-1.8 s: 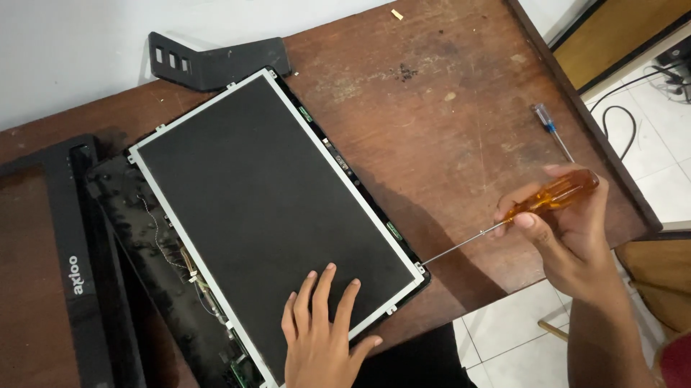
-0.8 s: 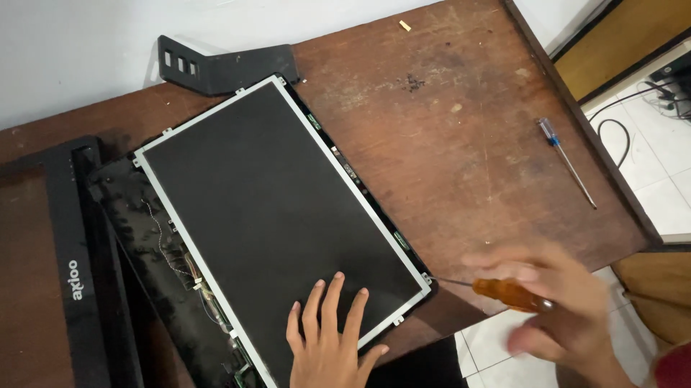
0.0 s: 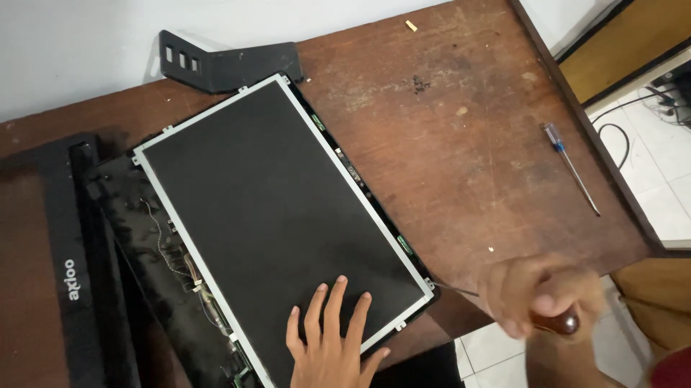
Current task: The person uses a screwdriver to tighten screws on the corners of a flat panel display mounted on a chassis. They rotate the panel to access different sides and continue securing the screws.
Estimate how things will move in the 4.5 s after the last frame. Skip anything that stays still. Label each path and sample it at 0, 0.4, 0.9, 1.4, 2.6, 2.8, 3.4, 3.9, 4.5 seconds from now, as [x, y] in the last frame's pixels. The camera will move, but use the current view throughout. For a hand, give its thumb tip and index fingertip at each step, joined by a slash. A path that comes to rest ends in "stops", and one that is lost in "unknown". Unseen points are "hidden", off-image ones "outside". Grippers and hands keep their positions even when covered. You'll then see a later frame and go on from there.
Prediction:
orange-handled screwdriver: [545, 317] [561, 308] [578, 302] [534, 305] [525, 323] [543, 326] [524, 312] [517, 320] [538, 294]
right hand: [556, 317]/[539, 309] [600, 323]/[540, 308] [625, 342]/[570, 288] [568, 288]/[528, 287] [550, 311]/[501, 300] [542, 332]/[537, 307] [614, 369]/[518, 296] [545, 309]/[506, 306] [628, 333]/[527, 270]

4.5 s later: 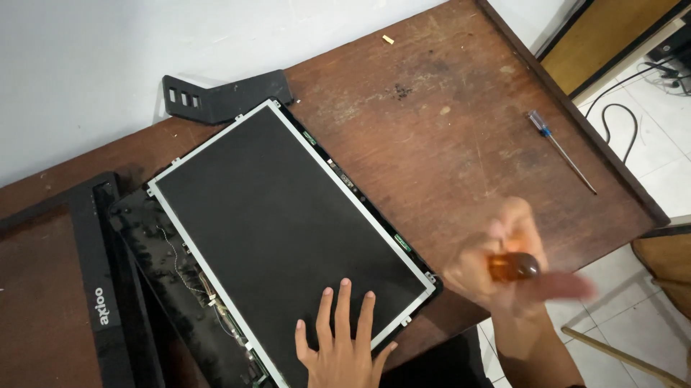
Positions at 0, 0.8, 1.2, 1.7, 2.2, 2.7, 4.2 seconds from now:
orange-handled screwdriver: [505, 266] [495, 288] [511, 270] [525, 294] [506, 281] [504, 282] [534, 261]
left hand: [395, 342]/[368, 292] [395, 340]/[369, 296] [396, 341]/[369, 295] [397, 341]/[370, 294] [394, 337]/[370, 292] [416, 351]/[374, 296] [433, 280]/[447, 267]
right hand: [587, 291]/[494, 246] [505, 302]/[466, 280] [516, 295]/[514, 256] [596, 341]/[526, 273] [591, 297]/[490, 267] [532, 258]/[472, 267] [597, 293]/[515, 248]

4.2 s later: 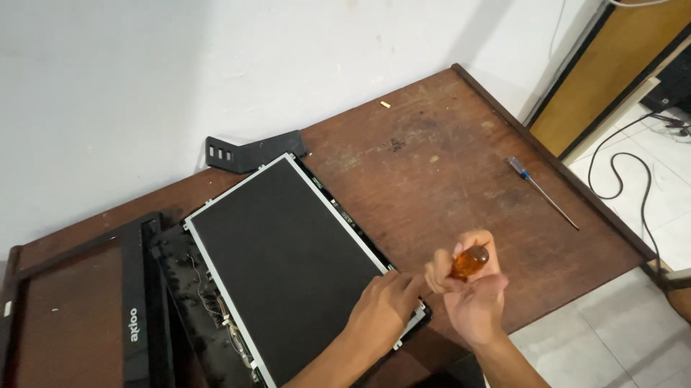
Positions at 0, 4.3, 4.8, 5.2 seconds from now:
left hand: [412, 302]/[423, 289] [385, 151]/[392, 139] [383, 156]/[394, 142] [354, 151]/[365, 140]

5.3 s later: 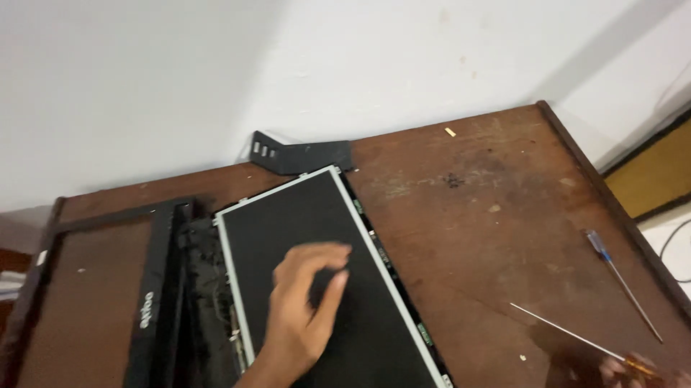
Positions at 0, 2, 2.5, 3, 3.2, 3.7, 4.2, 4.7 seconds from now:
orange-handled screwdriver: hidden [442, 363] [405, 184] [419, 200] [438, 212] [488, 259] [508, 313] [506, 330]
laptop display panel in black chassis: [311, 296] [333, 304] [328, 301] [340, 312] [331, 315] [332, 323] [335, 307] [335, 296]

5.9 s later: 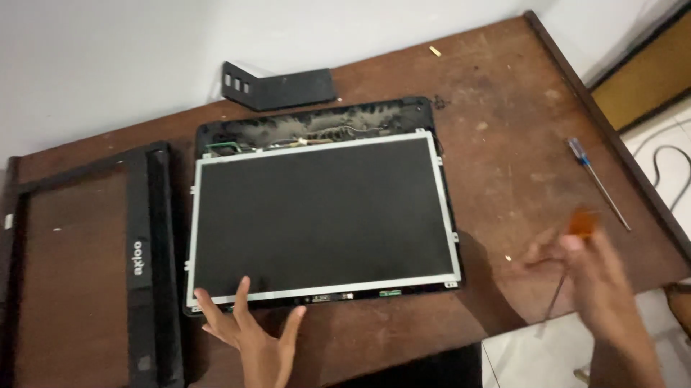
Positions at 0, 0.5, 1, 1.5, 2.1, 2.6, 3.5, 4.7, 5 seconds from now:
orange-handled screwdriver: [578, 235] [567, 249] [557, 248] [554, 250] [549, 261] [547, 269] [545, 276] [528, 300] [525, 296]
left hand: [303, 309]/[245, 279] [429, 330]/[408, 291] [432, 329]/[407, 286] [435, 329]/[408, 286] stops
right hand: [564, 238]/[546, 242] [543, 264]/[563, 240] [531, 265]/[548, 239] [529, 265]/[545, 242] [524, 277]/[536, 257] [523, 285]/[531, 262] [522, 288]/[524, 268] [509, 302]/[522, 283] [543, 354]/[569, 287]

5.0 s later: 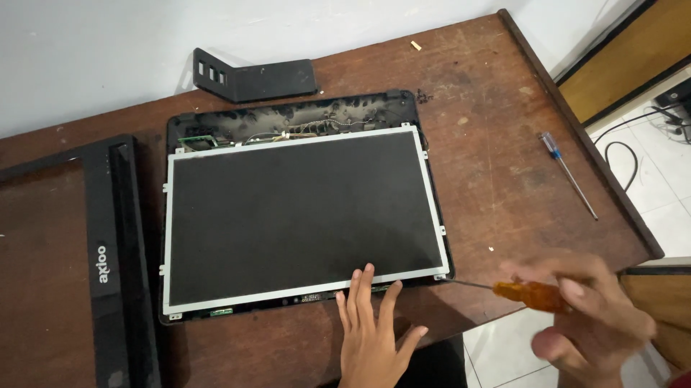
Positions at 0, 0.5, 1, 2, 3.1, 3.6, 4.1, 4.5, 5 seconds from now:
orange-handled screwdriver: [521, 293] [512, 307] [546, 303] [550, 318] [529, 295] [547, 303] [551, 319] [560, 309] [546, 306]
right hand: [541, 350]/[566, 282] [519, 333]/[543, 295] [567, 298]/[559, 292] [579, 311]/[528, 324] [567, 311]/[540, 291] [557, 322]/[564, 294] [559, 342]/[560, 313] [583, 306]/[573, 283] [576, 304]/[526, 296]

